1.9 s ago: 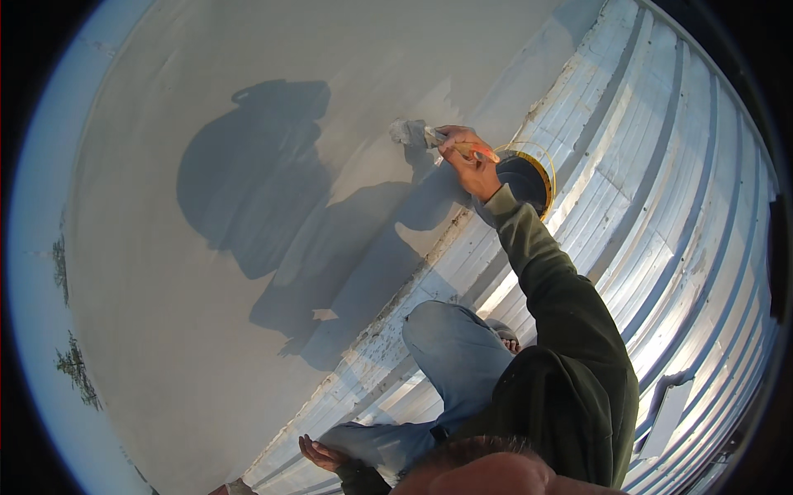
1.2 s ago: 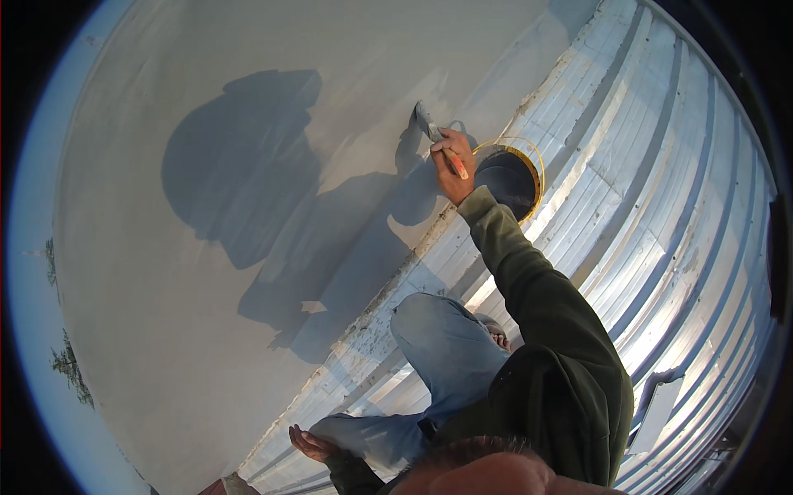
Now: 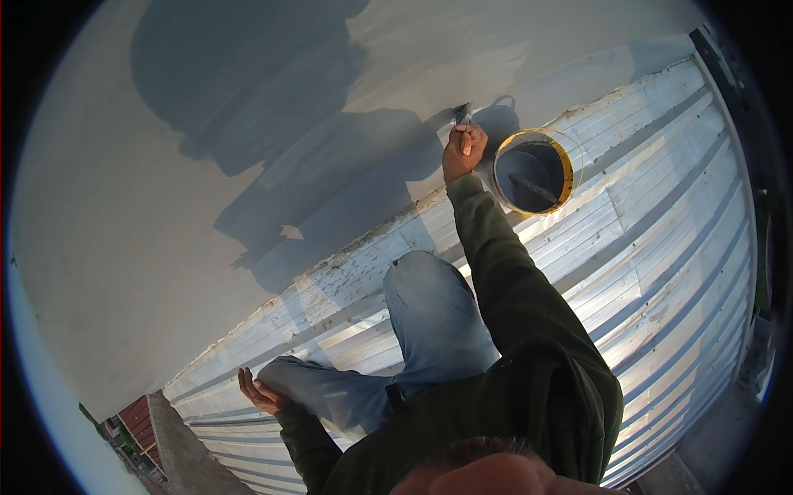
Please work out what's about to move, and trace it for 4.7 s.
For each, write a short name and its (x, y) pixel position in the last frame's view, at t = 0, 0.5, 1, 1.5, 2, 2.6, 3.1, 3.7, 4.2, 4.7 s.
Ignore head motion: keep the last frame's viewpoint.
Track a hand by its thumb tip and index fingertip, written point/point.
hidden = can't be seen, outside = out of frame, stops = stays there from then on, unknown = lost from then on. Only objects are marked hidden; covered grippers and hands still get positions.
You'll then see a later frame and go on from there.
paintbrush with orange-tipped handle: (465, 126) (445, 146) (397, 182) (326, 217) (476, 105) (532, 158) (537, 168) (543, 169) (561, 200) (506, 186)
right hand: (458, 132)/(459, 129) (437, 158)/(436, 156) (402, 195)/(398, 194) (346, 222)/(340, 222) (482, 110)/(490, 110) (522, 156)/(528, 155) (527, 159)/(530, 158) (541, 165)/(548, 162) (572, 222)/(566, 219) (524, 197)/(520, 191)

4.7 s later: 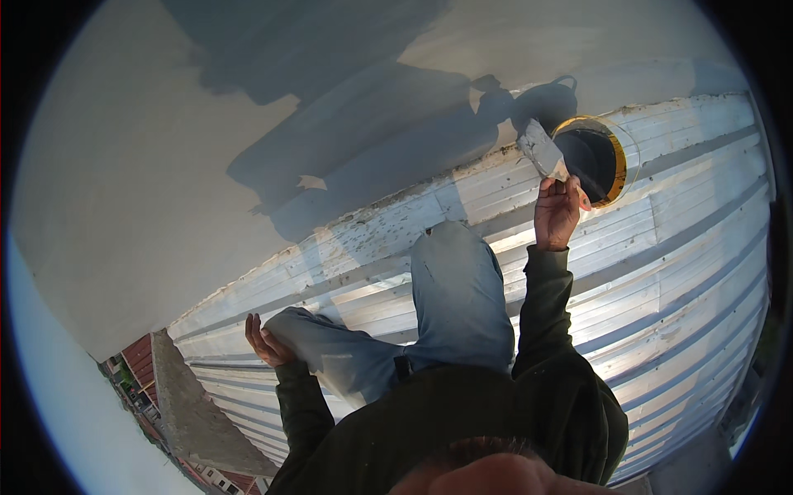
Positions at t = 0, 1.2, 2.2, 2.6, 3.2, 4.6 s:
paintbrush with orange-tipped handle: (558, 170) (353, 183) (519, 141) (495, 151) (481, 177) (405, 204)
left hand: (262, 330)/(255, 315) (263, 356)/(255, 337) (259, 355)/(254, 337) (258, 354)/(255, 336) (258, 348)/(254, 330) (260, 364)/(256, 345)
right hand: (574, 185)/(571, 178) (359, 202)/(351, 194) (493, 151)/(495, 145) (488, 162)/(491, 153) (476, 188)/(477, 184) (413, 224)/(410, 217)

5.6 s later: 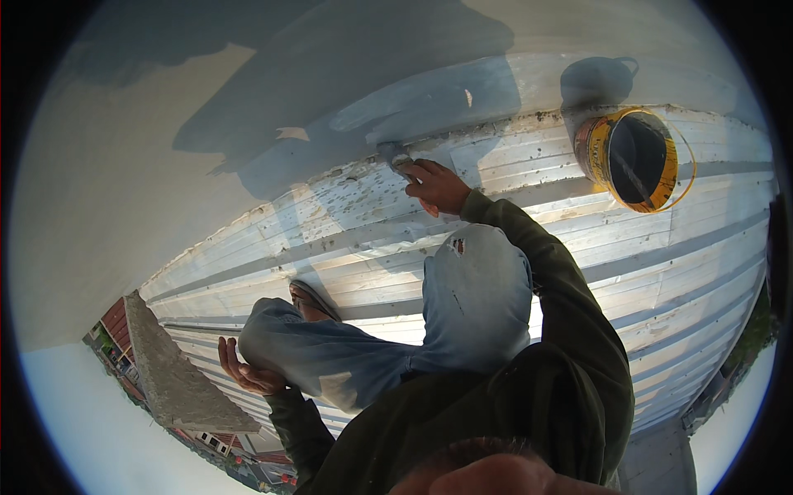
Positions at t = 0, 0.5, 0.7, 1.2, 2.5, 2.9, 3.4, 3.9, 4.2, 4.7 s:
paintbrush with orange-tipped handle: (408, 172) (430, 160) (386, 163) (369, 151) (362, 160) (516, 147) (546, 129) (569, 212) (651, 291) (651, 284)
left hand: (240, 369)/(230, 340) (241, 377)/(231, 347) (240, 375)/(230, 345) (241, 377)/(232, 347) (241, 373)/(232, 342) (238, 371)/(230, 345) (234, 354)/(226, 330) (478, 149)/(467, 118) (636, 146)/(636, 102) (668, 160)/(658, 144)
right hand: (424, 194)/(422, 191) (437, 191)/(435, 186) (405, 192)/(400, 187) (372, 179)/(368, 169) (365, 185)/(361, 177) (511, 157)/(513, 152) (536, 129)/(540, 124) (559, 221)/(563, 221) (648, 305)/(650, 303) (651, 298)/(652, 294)

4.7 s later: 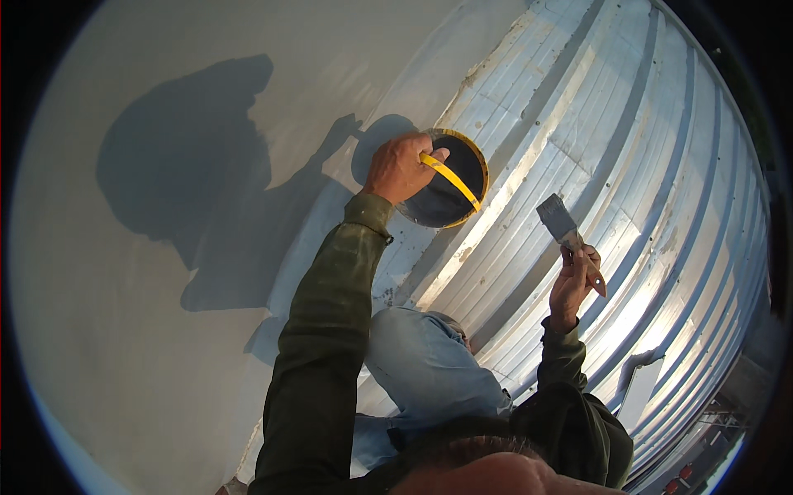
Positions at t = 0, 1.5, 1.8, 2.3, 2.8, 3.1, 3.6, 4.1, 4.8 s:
paintbrush with orange-tipped handle: (572, 241) (424, 134) (349, 218) (400, 123) (421, 119) (381, 195) (352, 226) (255, 333) outside
yellow paint bucket: (440, 178) (281, 383) (275, 384) (285, 401) (265, 420) (245, 457) (235, 473) (222, 488) outside
left hand: (444, 155)/(422, 157) (233, 418)/(243, 436) (229, 420)/(240, 438) (240, 434)/(247, 441) (217, 463)/(225, 470) outside outside outside outside
right hand: (581, 253)/(585, 247) (430, 142)/(428, 137) (360, 237)/(348, 229) (399, 130)/(395, 126) (422, 120)/(424, 121) (389, 196)/(388, 198) (356, 223)/(349, 223) (261, 333)/(256, 339) outside

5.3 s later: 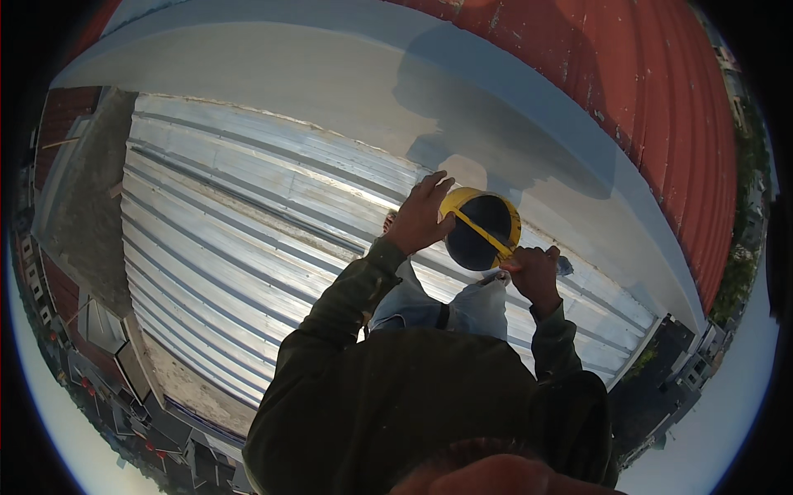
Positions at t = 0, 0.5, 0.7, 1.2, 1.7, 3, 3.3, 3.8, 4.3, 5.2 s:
paintbrush with orange-tipped handle: (549, 265) (572, 283) (579, 290) (566, 285) (551, 270) (524, 269) (525, 301) (490, 334) (486, 332) (488, 285)
yellow paint bucket: (478, 228) (523, 242) (532, 250) (525, 262) (520, 254) (494, 237) (472, 262) (438, 284) (458, 295) (471, 263)
left hand: (451, 217)/(452, 181) (311, 159)/(298, 133) (302, 236)/(289, 219) (314, 284)/(305, 275) (316, 283)/(306, 274) (256, 202)/(253, 193) (209, 183)/(212, 170) (188, 168)/(193, 156) (234, 135)/(236, 109) (345, 84)/(317, 56)
right hand: (505, 265)/(513, 262) (548, 266)/(554, 272) (559, 275)/(564, 279) (554, 286)/(561, 283) (539, 275)/(546, 268) (511, 264)/(519, 266) (509, 292)/(521, 296) (475, 325)/(491, 325) (479, 325)/(483, 325) (485, 278)/(487, 280)

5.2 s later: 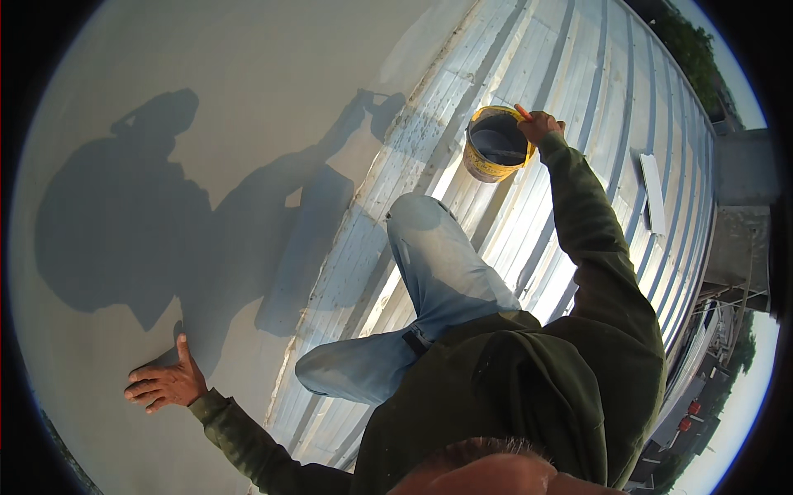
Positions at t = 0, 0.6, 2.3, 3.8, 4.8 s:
paintbrush with orange-tipped handle: (533, 120) (501, 61) (479, 25) (485, 74) (443, 4)
yellow paint bucket: (498, 144) (480, 89) (468, 68) stops
left hand: (182, 335)/(130, 378) (167, 332)/(124, 378) (163, 349)/(125, 396) (162, 344)/(123, 392) (172, 317)/(129, 378)
right hand: (523, 123)/(525, 122) (493, 64)/(497, 64) (470, 26)/(478, 30) (490, 68)/(486, 76) (466, 11)/(455, 7)

